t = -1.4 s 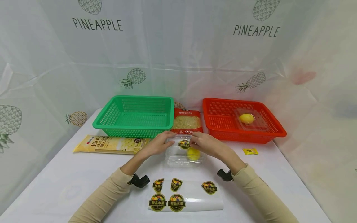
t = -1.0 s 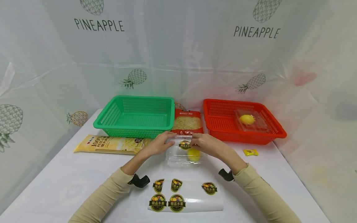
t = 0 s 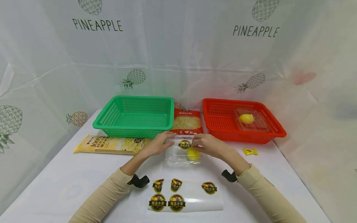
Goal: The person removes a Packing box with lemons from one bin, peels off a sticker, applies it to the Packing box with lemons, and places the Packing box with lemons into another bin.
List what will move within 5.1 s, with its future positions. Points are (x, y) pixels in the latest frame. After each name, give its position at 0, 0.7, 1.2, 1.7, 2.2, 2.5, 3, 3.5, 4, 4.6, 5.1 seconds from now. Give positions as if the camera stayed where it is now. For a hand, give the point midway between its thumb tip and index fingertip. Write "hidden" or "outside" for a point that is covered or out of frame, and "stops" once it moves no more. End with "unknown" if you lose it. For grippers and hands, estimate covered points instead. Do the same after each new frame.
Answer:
clear plastic box with lemon: (185, 152) (185, 152) (185, 152) (186, 138) (183, 127) (180, 123) (169, 117) (156, 112) (151, 107) (155, 109) (156, 113)
left hand: (176, 139) (164, 143) (166, 141) (165, 127) (161, 117) (158, 111) (152, 107) (139, 106) (135, 105) (140, 111) (144, 114)
right hand: (194, 152) (205, 144) (205, 146) (206, 135) (203, 123) (199, 116) (186, 106) (179, 102) (162, 112) (164, 113) (165, 116)

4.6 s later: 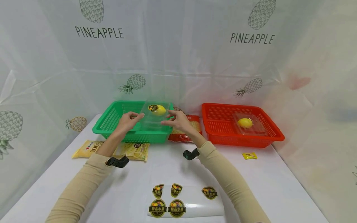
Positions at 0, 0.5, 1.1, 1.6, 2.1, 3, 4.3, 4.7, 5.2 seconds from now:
clear plastic box with lemon: (155, 113) (155, 117) (154, 120) stops
clear plastic box with lemon: (249, 124) (249, 124) (249, 124) (249, 124) (249, 124) (249, 124) (242, 123) (233, 124) (232, 124)
left hand: (140, 115) (144, 118) (143, 121) (145, 123) (164, 119) (219, 127) (227, 129) stops
right hand: (164, 117) (165, 120) (162, 122) (165, 122) (179, 122) (243, 121) (252, 126) (246, 129) (245, 129)

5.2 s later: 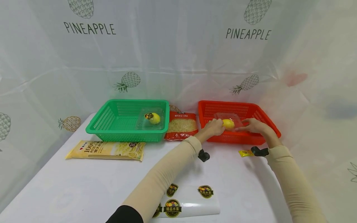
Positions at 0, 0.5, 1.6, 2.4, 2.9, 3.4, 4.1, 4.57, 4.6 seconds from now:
clear plastic box with lemon: (229, 122) (229, 122) (226, 115) (221, 121) (211, 128) (199, 132) (187, 146) (183, 153) (183, 153)
left hand: (226, 129) (227, 125) (217, 112) (208, 118) (195, 126) (182, 127) (168, 137) (165, 141) (165, 141)
right hand: (242, 127) (241, 124) (238, 113) (238, 108) (231, 112) (219, 119) (208, 135) (206, 148) (206, 149)

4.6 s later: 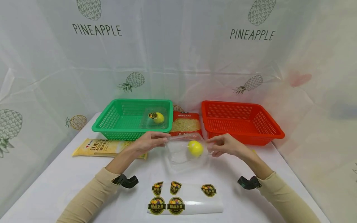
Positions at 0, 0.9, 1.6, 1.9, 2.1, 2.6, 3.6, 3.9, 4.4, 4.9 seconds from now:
left hand: (169, 140) (170, 140) (170, 141) (170, 141) (168, 142) (175, 157) (193, 202) (193, 201) (191, 199) (190, 199)
right hand: (209, 148) (207, 153) (207, 155) (208, 155) (211, 159) (214, 173) (211, 189) stops

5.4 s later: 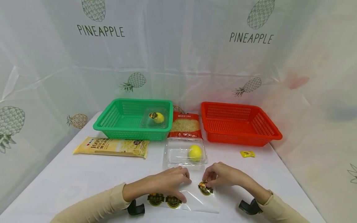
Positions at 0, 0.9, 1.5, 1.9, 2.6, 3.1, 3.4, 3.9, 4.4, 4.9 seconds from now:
round black and gold fruit sticker: (205, 188) (205, 188) (206, 182) (204, 168) (192, 150) (189, 146) (187, 143) stops
left hand: (190, 196) (190, 196) (190, 196) (190, 196) (191, 171) (187, 143) (185, 138) (182, 136) (183, 140) (184, 141)
right hand: (208, 188) (208, 187) (207, 180) (204, 167) (194, 149) (192, 145) (190, 143) (192, 142) (191, 144) (191, 146)

